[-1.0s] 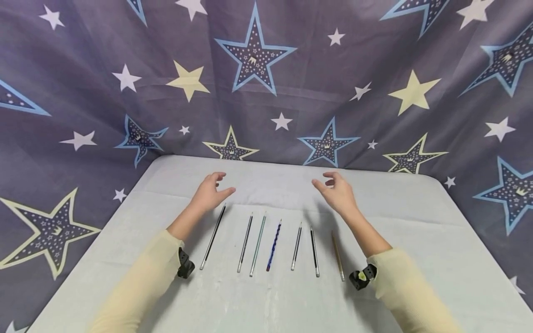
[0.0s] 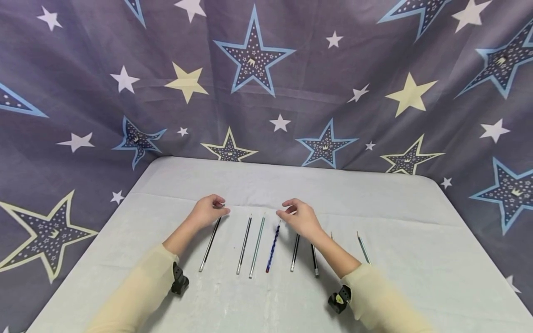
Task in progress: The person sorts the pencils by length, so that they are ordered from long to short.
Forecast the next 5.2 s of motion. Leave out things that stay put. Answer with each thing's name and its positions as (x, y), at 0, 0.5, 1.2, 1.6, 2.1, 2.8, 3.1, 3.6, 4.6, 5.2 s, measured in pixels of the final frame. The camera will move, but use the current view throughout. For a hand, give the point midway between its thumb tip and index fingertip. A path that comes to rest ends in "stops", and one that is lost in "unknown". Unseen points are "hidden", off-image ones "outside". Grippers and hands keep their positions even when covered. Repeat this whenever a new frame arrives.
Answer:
black striped pencil: (212, 239) (212, 239) (212, 239) (213, 238) (212, 239) (209, 236) (209, 235) (225, 231) (254, 226) (263, 224)
teal striped pencil: (257, 247) (257, 247) (257, 247) (257, 247) (259, 247) (261, 247) (263, 242) (265, 237) (285, 226) (294, 223)
left hand: (221, 204) (220, 209) (218, 210) (219, 211) (218, 212) (216, 209) (215, 204) (230, 199) (254, 193) (263, 194)
right hand: (275, 208) (260, 219) (255, 222) (254, 223) (254, 224) (256, 225) (257, 222) (259, 217) (280, 203) (289, 201)

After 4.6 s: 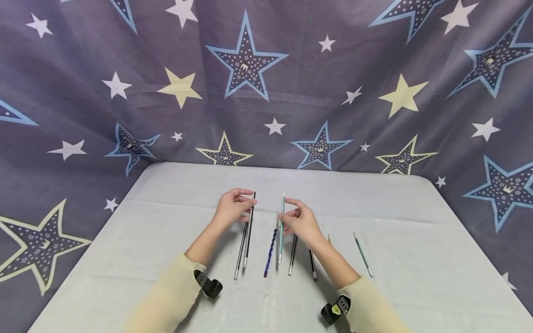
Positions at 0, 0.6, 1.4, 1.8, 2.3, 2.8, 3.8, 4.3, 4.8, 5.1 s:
black striped pencil: (250, 230) (259, 228) (263, 229) (261, 227) (259, 220) (256, 203) (241, 193) (234, 195) (231, 199) (230, 201)
left hand: (250, 196) (258, 197) (262, 197) (260, 195) (258, 189) (255, 175) (241, 165) (235, 170) (231, 174) (230, 177)

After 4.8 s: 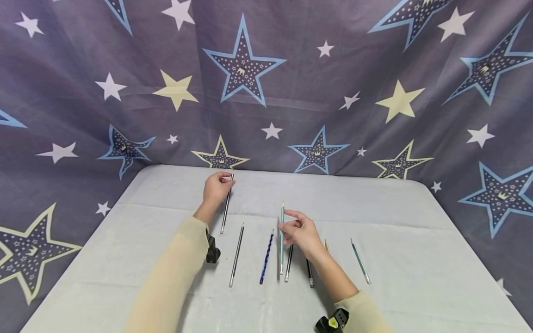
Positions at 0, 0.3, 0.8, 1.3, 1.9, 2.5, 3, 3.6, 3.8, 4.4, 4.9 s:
black striped pencil: (227, 203) (226, 205) (237, 210) (237, 210) (236, 210) (236, 209) (237, 209) (236, 208) (236, 207) (234, 203) (227, 204)
teal striped pencil: (282, 238) (282, 239) (284, 239) (283, 236) (279, 217) (264, 201) (257, 198) (254, 203) (254, 203) (247, 203) (241, 206)
left hand: (228, 178) (226, 181) (230, 190) (232, 194) (235, 197) (235, 198) (235, 198) (234, 198) (234, 197) (232, 192) (225, 193)
right hand: (276, 218) (276, 218) (278, 218) (278, 215) (274, 198) (260, 184) (254, 182) (252, 185) (252, 185) (245, 185) (239, 188)

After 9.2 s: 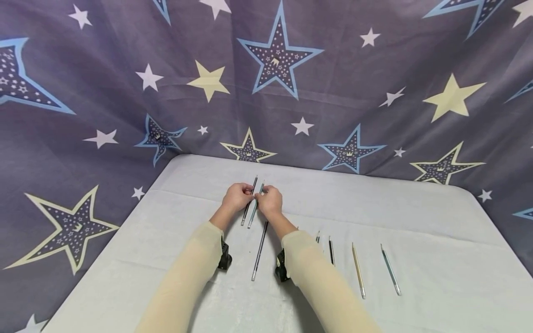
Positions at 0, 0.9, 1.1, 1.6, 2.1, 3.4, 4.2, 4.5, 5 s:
left hand: (248, 192) (246, 189) (245, 190) (250, 194) (255, 204) (263, 228) stops
right hand: (255, 190) (260, 186) (261, 189) (269, 199) (278, 213) (291, 237) stops

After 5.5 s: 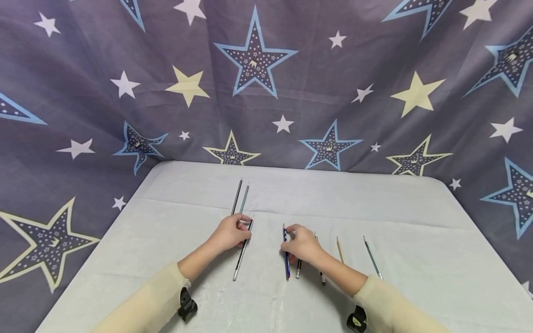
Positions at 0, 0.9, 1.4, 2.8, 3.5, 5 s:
black striped pencil: (243, 250) (257, 242) (261, 238) (267, 231) (259, 218) (253, 208)
blue patterned pencil: (286, 252) (284, 240) stops
left hand: (245, 227) (257, 218) (259, 215) (264, 207) (257, 196) (253, 190)
right hand: (279, 237) (277, 226) stops

